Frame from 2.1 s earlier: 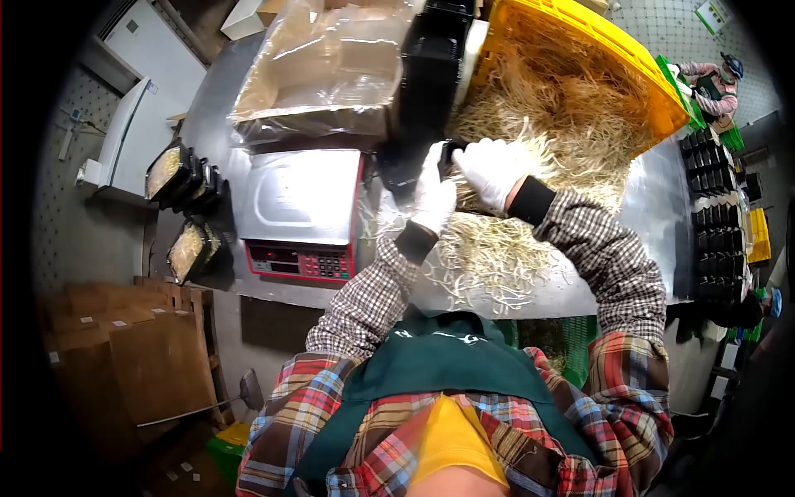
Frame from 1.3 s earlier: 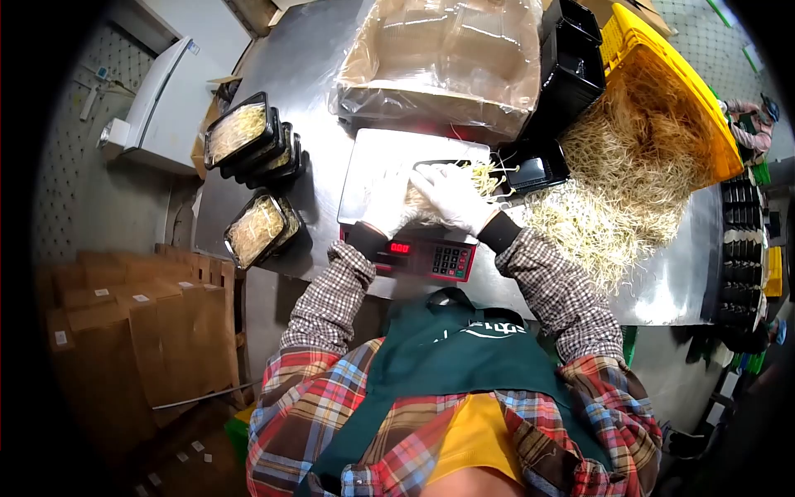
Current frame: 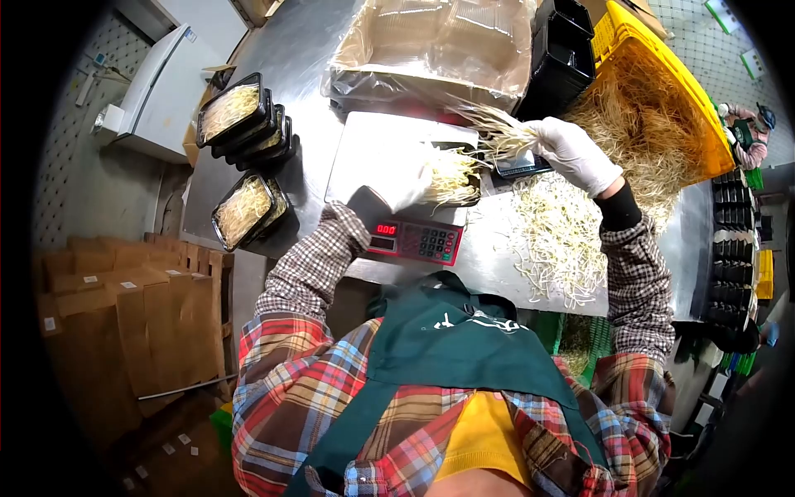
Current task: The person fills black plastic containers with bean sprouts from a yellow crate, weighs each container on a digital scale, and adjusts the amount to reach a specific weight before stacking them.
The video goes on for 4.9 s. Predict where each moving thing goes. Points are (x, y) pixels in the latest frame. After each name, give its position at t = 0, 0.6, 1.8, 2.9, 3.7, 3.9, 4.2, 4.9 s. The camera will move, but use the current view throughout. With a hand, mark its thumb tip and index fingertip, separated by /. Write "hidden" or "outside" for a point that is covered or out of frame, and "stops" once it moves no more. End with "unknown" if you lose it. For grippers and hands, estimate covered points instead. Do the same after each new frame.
small tuft of bean sprouts: (499, 132) (449, 175) hidden hidden hidden hidden hidden hidden
left hand: (427, 170)/(432, 154) (442, 183)/(440, 151) (432, 186)/(436, 155) (415, 147)/(415, 134) (367, 158)/(372, 137) (354, 147)/(349, 122) (422, 195)/(406, 138) (397, 193)/(388, 133)
right hand: (528, 143)/(522, 136) (473, 174)/(473, 167) (472, 195)/(470, 167) (438, 180)/(442, 148) (478, 159)/(476, 143) (481, 199)/(485, 175) (484, 194)/(484, 189) (488, 158)/(482, 149)

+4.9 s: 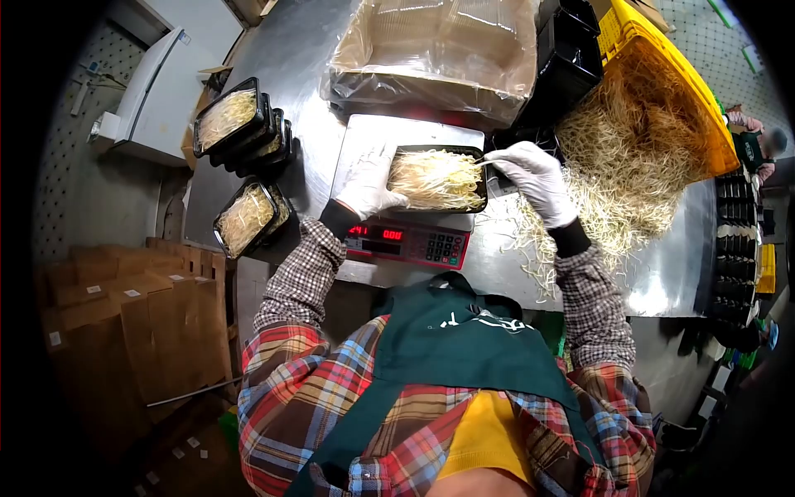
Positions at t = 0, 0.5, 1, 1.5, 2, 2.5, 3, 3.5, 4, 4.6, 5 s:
black plastic container: (436, 179) (435, 179) (435, 180) (435, 177) (434, 181) (434, 181) (434, 181) (435, 183) (433, 187) (223, 207) (250, 213)
clear plastic lid: hidden hidden hidden hidden hidden (375, 8) (409, 149) (435, 181) (433, 185) (224, 204) (250, 211)
left hand: (403, 199)/(392, 138) (384, 207)/(380, 145) (395, 204)/(379, 151) (432, 185)/(427, 149) (380, 18)/(369, 2) outside (373, 144)/(376, 138) (392, 151)/(389, 149) (396, 179)/(394, 186) (193, 210)/(171, 198) (241, 196)/(220, 183)
right hand: (497, 167)/(491, 157) (509, 151)/(511, 147) (474, 174)/(472, 161) (440, 173)/(437, 155) (562, 196)/(565, 180) (568, 149)/(566, 135) (448, 129)/(450, 116) (473, 150)/(472, 157) (475, 184)/(481, 172) (246, 200)/(254, 196) (286, 199)/(292, 196)

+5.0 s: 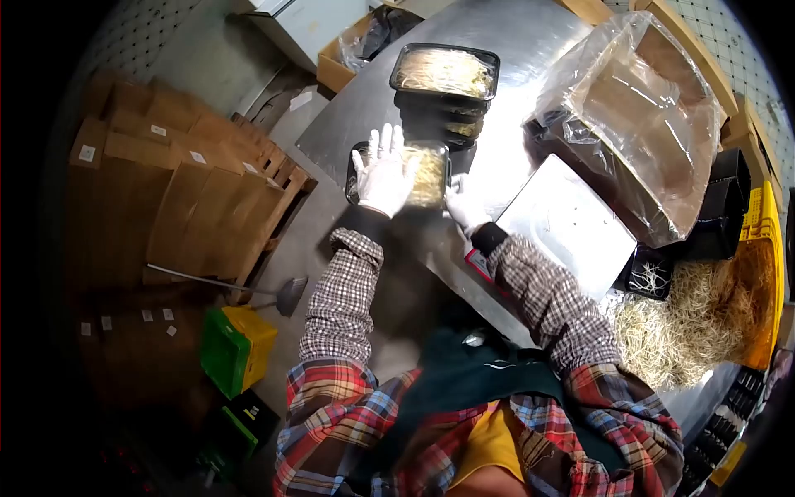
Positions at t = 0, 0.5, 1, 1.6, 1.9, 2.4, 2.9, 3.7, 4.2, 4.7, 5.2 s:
black plastic container: (400, 176) (405, 168) (411, 140) stops
black plastic container: (646, 273) (646, 273) (646, 273) (644, 270) (647, 270) (653, 267) (617, 240) (606, 228) stops
clear plastic lid: (400, 174) (405, 166) (409, 138) stops
bunch of bean sprouts: hidden hidden hidden hidden hidden hidden hidden (692, 367) (712, 376) (673, 343) (665, 355)
left hand: (411, 158)/(393, 128) (424, 152)/(404, 117) (411, 126)/(388, 101) (637, 290)/(635, 287) (646, 299)/(639, 288) (658, 296)/(654, 287) (640, 277)/(662, 252) (683, 358)/(695, 346) (707, 370)/(716, 363) (660, 363)/(675, 326) (651, 344)/(660, 337)
right hand: (441, 184)/(447, 185) (443, 185)/(453, 182) (533, 198)/(533, 186) (649, 402)/(652, 400) (654, 400)/(658, 397) (670, 386)/(675, 382) (693, 387)/(710, 372) (698, 374)/(707, 360) (710, 390)/(724, 371) (665, 363)/(683, 331) (674, 369)/(679, 354)

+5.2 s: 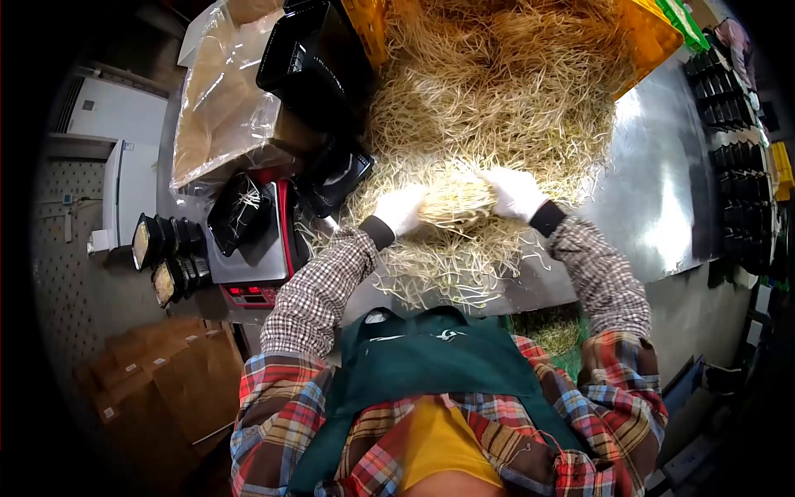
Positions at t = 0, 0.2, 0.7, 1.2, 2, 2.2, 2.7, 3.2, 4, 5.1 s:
black plastic container: (240, 212) (240, 212) (240, 212) (240, 212) (240, 212) (240, 212) (240, 212) (241, 222) (244, 238) (243, 238)
bunch of bean sprouts: (456, 199) (465, 195) (417, 217) (427, 190) (396, 219) (388, 213) (395, 192) (314, 195) (231, 244) (242, 240)
left hand: (418, 210)/(424, 192) (417, 229)/(428, 180) (414, 252)/(407, 181) (401, 200)/(402, 180) (390, 251)/(379, 240) (398, 226)/(407, 221) (230, 252)/(224, 244) (206, 231)/(193, 210) (234, 258)/(213, 225) (242, 243)/(234, 220)
right hand: (498, 196)/(482, 177) (529, 175)/(520, 150) (434, 251)/(422, 190) (452, 202)/(434, 160) (404, 210)/(419, 157) (399, 246)/(389, 187) (402, 216)/(406, 172) (323, 229)/(315, 173) (233, 258)/(210, 235) (252, 229)/(254, 226)

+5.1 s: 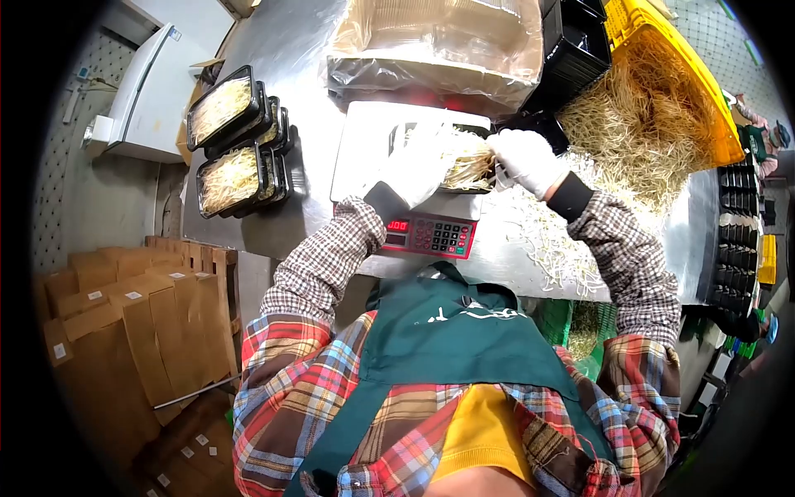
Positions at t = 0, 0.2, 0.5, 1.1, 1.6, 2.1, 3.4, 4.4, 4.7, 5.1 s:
bunch of bean sprouts: (457, 159) (456, 160) (442, 158) (455, 160) (440, 159) (452, 159) (443, 165) (453, 160) stops
small tuft of bean sprouts: hidden (505, 136) (504, 138) (503, 141) (499, 97) (531, 140) (540, 143) stops
left hand: (444, 162)/(447, 132) (444, 159)/(446, 123) (388, 133)/(398, 114) (467, 169)/(468, 138) (369, 95)/(375, 75) (450, 171)/(458, 136) outside (447, 140)/(442, 106) (450, 148)/(436, 120) (448, 153)/(434, 125)
right hand: (498, 153)/(497, 151) (542, 135)/(533, 128) (555, 136)/(546, 98) (530, 142)/(532, 141) (522, 104)/(515, 96) (542, 141)/(543, 128) (568, 191)/(567, 179) (480, 123)/(481, 118) (477, 135)/(474, 134) (481, 157)/(493, 154)

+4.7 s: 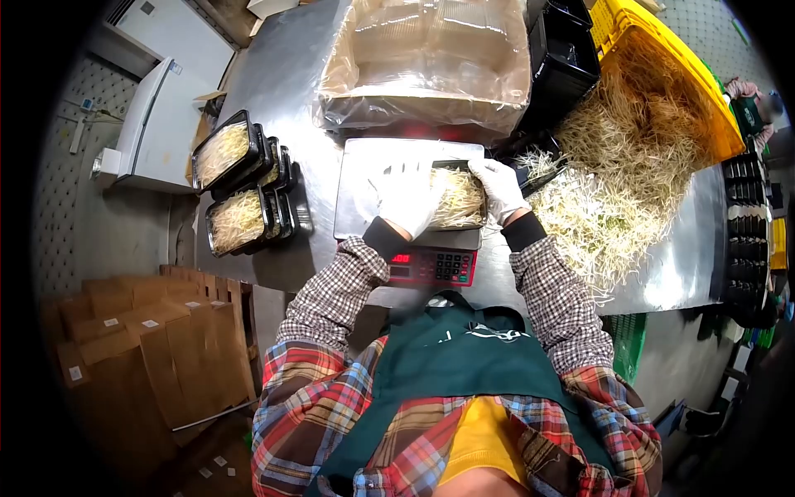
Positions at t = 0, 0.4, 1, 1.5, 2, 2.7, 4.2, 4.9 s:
black plastic container: (441, 196) (439, 198) (429, 195) (395, 189) (215, 143) stops
black plastic container: (537, 166) (537, 166) (537, 166) (537, 166) (537, 166) (530, 166) (449, 166) (624, 149)
clear plastic lid: (441, 194) (439, 196) (429, 194) (392, 187) (212, 141) (207, 149) (214, 144) (214, 144)
bunch of bean sprouts: (450, 196) (446, 199) (429, 195) (394, 189) (214, 142) (208, 150) (214, 144) (214, 144)
small tuft of bean sprouts: (535, 163) (535, 163) (535, 163) (535, 163) (535, 163) (535, 163) (458, 165) hidden
left hand: (442, 183)/(426, 156) (441, 187)/(425, 160) (362, 201)/(370, 207) (350, 200)/(344, 208) (183, 171)/(187, 177) (194, 132)/(175, 131) (450, 196)/(451, 185) (669, 150)/(676, 106)
right hand: (469, 165)/(467, 164) (473, 188)/(486, 183) (455, 155)/(469, 126) (420, 141)/(419, 118) (477, 186)/(476, 171) (550, 176)/(573, 166) (670, 235)/(684, 223) (695, 152)/(697, 122)

